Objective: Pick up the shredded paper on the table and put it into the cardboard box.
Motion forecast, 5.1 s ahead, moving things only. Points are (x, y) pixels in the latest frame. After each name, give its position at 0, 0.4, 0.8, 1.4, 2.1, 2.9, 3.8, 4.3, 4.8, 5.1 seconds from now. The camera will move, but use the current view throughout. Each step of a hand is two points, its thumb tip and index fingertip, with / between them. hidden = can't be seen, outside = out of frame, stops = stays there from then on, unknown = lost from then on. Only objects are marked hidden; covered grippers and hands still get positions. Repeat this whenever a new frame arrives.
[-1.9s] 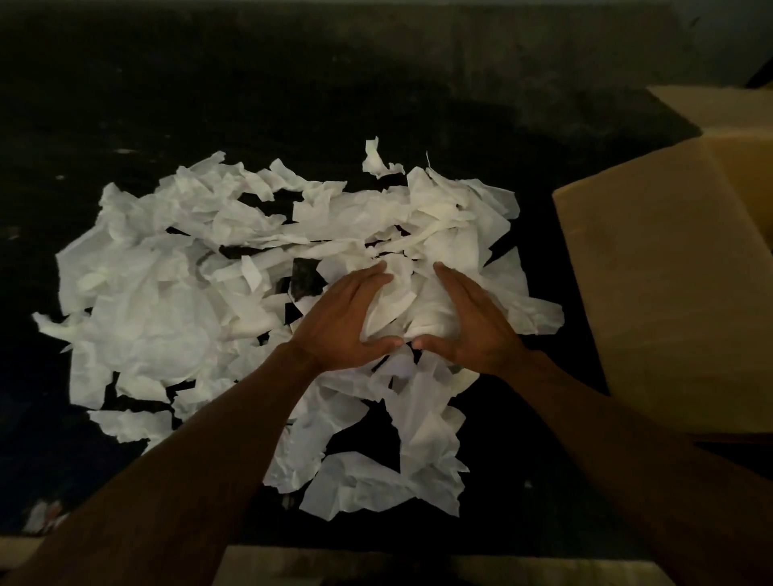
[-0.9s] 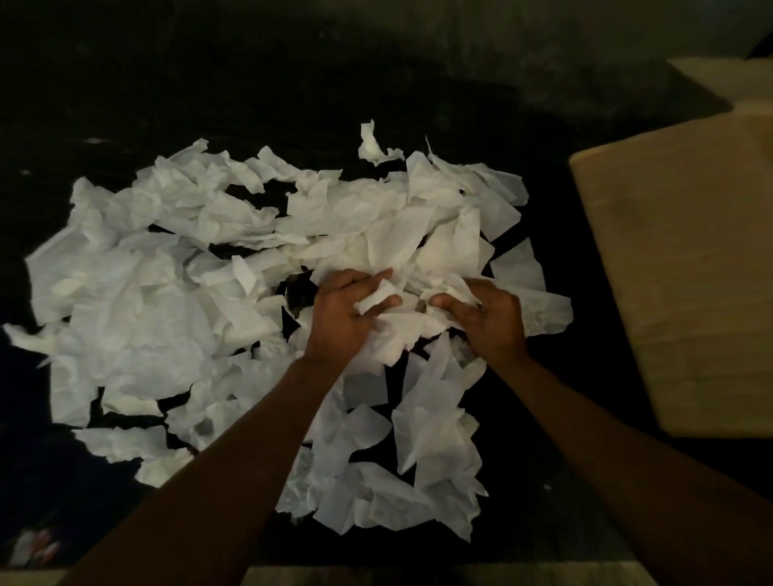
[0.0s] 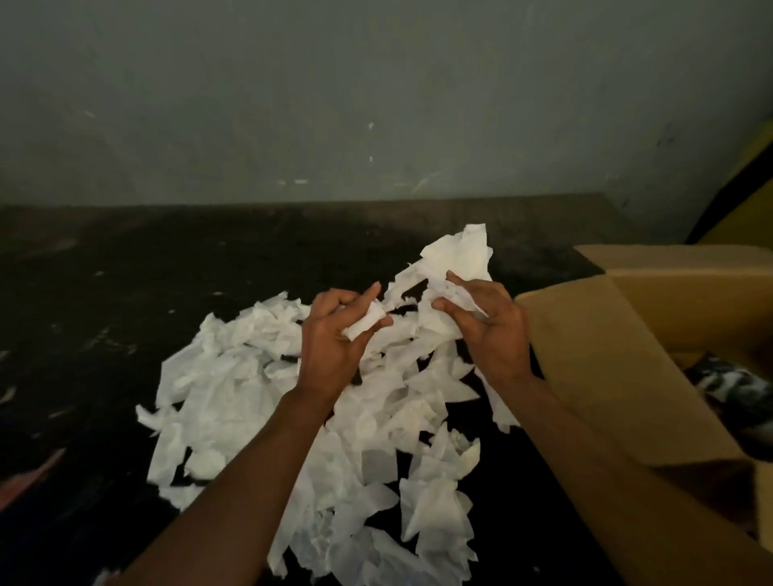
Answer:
bunch of white shredded paper: (435, 284) (598, 243) outside outside outside hidden hidden hidden hidden hidden
bunch of white shredded paper: (429, 514) (429, 514) (429, 514) (429, 514) (429, 514) (429, 514) (406, 509) (406, 512) (409, 513) (399, 498)
left hand: (390, 319)/(375, 286) (523, 285)/(512, 242) outside outside/(728, 283) outside/(716, 264) outside/(341, 527) (409, 568)/(364, 465) (401, 548)/(371, 477) (409, 575)/(379, 470) (395, 541)/(378, 472)
right hand: (437, 302)/(449, 275) (600, 268)/(622, 237) outside outside outside (437, 556)/(449, 473) (407, 560)/(407, 445) (418, 569)/(406, 456) (419, 569)/(405, 447) (404, 536)/(395, 447)

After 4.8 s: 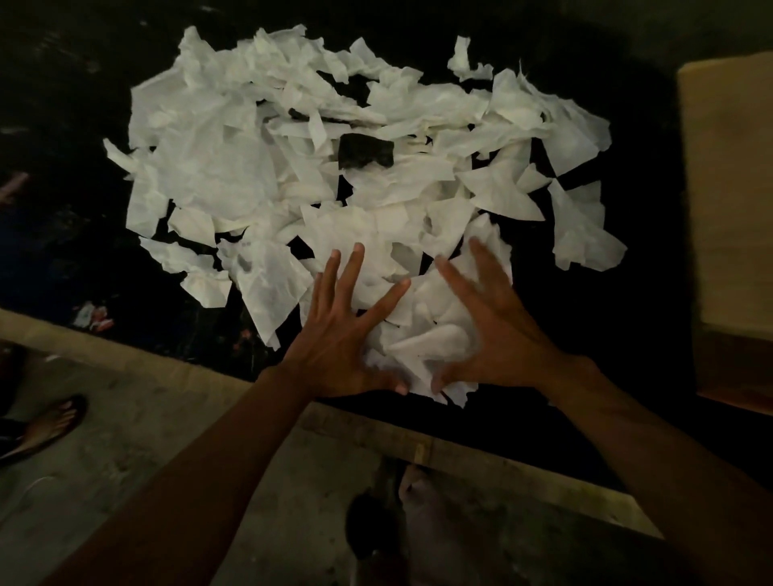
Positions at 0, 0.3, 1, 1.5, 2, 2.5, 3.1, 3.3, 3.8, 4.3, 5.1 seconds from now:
bunch of white shredded paper: (425, 326) (415, 309) (414, 272) (697, 33) hidden outside outside outside hidden hidden hidden
bunch of white shredded paper: hidden hidden hidden hidden hidden hidden (341, 270) (341, 270) (341, 270) (341, 270) (346, 223)
left hand: (413, 382)/(399, 276) (402, 348)/(396, 278) (368, 289)/(349, 252) (492, 126)/outside unknown
right hand: (427, 381)/(442, 255) (415, 347)/(424, 255) (434, 278)/(448, 245) (698, 104)/outside unknown

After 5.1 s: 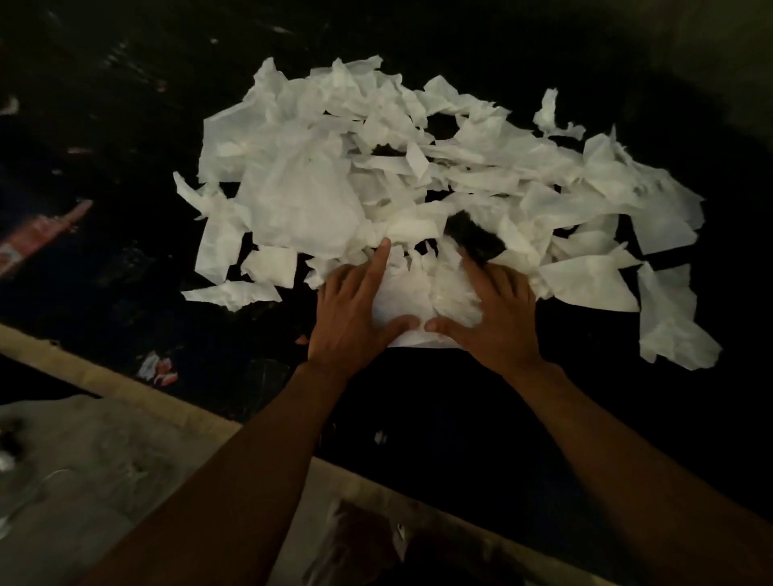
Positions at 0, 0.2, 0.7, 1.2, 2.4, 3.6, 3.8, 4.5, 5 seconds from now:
bunch of white shredded paper: (423, 290) (425, 292) (458, 277) outside outside outside outside hidden hidden
bunch of white shredded paper: (302, 199) (302, 199) (302, 199) (302, 199) (302, 199) (302, 199) (302, 199) (302, 199) (357, 212)
left hand: (420, 317)/(379, 240) (413, 302)/(394, 245) (410, 288)/(409, 235) (581, 164)/(633, 2) outside outside outside (276, 332)/(242, 265) (350, 253)/(307, 156)
right hand: (427, 322)/(465, 250) (431, 307)/(450, 266) (469, 294)/(481, 264) outside outside outside outside (357, 307)/(404, 203) (367, 263)/(393, 139)

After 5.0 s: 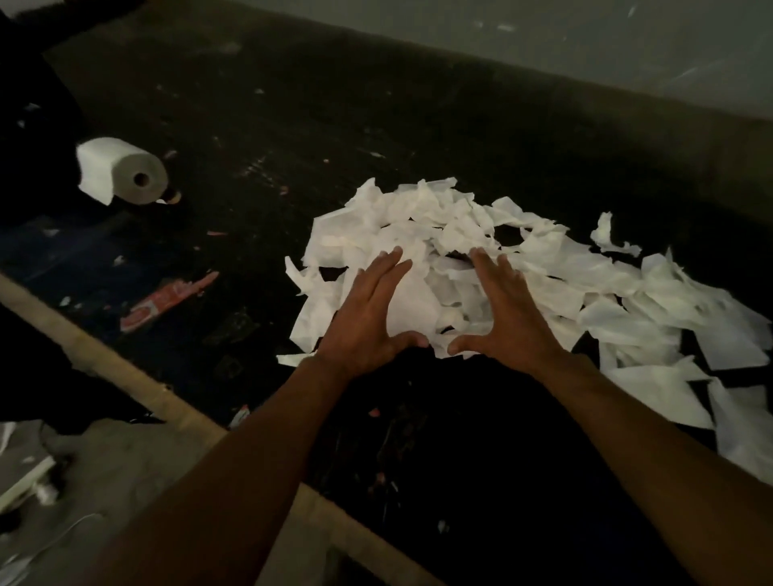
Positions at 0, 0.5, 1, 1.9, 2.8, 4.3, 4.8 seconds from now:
bunch of white shredded paper: (432, 302) (427, 304) (422, 303) (425, 307) (567, 174) outside outside
left hand: (433, 339)/(406, 259) (426, 343)/(403, 262) (421, 321)/(404, 267) (417, 321)/(409, 283) (539, 203)/(535, 160) outside outside
right hand: (443, 349)/(474, 250) (430, 342)/(454, 252) (418, 329)/(444, 262) (440, 298)/(442, 304) (617, 178)/(634, 166) outside outside

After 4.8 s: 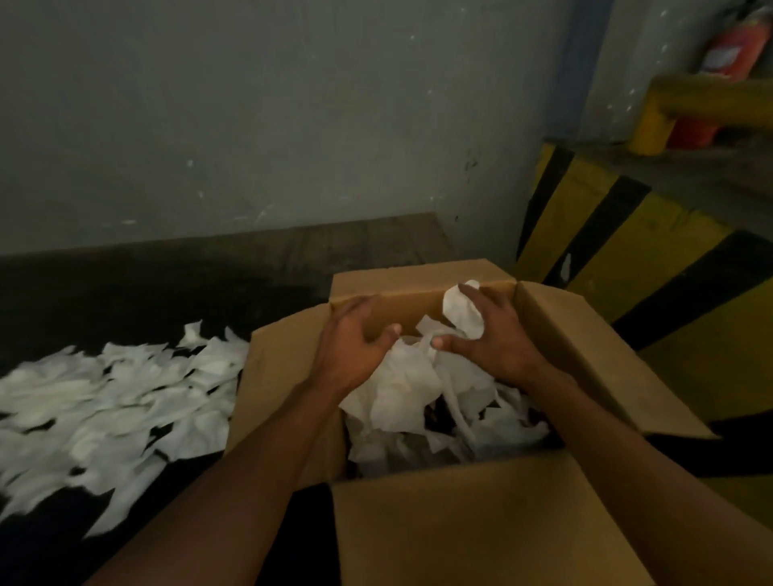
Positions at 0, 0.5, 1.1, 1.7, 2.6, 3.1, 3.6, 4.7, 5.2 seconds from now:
bunch of white shredded paper: (233, 361) (233, 361) (233, 361) (215, 370) (239, 388) (232, 355) (182, 281) (438, 381) (422, 390)
left hand: (396, 322)/(376, 289) (145, 408)/(128, 380) (58, 518)/(50, 469) (165, 394)/(132, 346) (202, 388)/(204, 365) unknown
right hand: (432, 338)/(462, 281) (171, 384)/(196, 329) (135, 481)/(172, 434) (200, 354)/(244, 325) (200, 396)/(221, 362) (212, 362)/(212, 365) (176, 296)/(186, 290) (486, 423)/(489, 372) (465, 354)/(486, 311)

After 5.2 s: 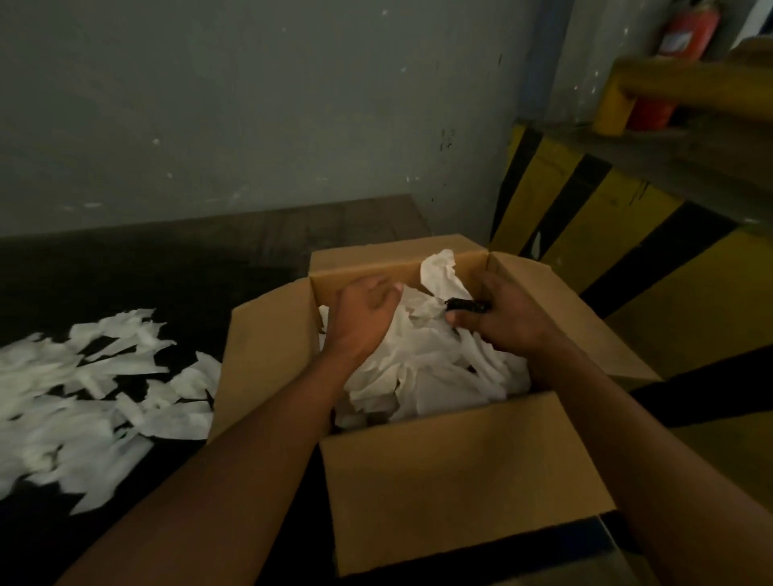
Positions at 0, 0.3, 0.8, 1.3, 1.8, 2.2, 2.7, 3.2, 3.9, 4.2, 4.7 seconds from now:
bunch of white shredded paper: (175, 405) (175, 405) (175, 405) (175, 405) (155, 402) (155, 405) (161, 404) (163, 400) (157, 403) (112, 365) (84, 242)
left hand: (397, 281)/(391, 275) (268, 289)/(261, 271) (57, 390)/(52, 366) (127, 426)/(110, 381) (139, 448)/(150, 382) (138, 442)/(136, 369) (139, 437)/(149, 378) (139, 440)/(138, 373) (138, 420)/(136, 382) (88, 380)/(80, 346) (52, 256)/(65, 227)
right hand: (442, 314)/(461, 276) (326, 293)/(352, 254) (92, 378)/(135, 329) (169, 417)/(235, 374) (138, 440)/(177, 353) (139, 434)/(176, 400) (142, 428)/(189, 389) (145, 426)/(195, 378) (176, 406)/(184, 403) (130, 371)/(147, 360) (88, 244)/(140, 247)

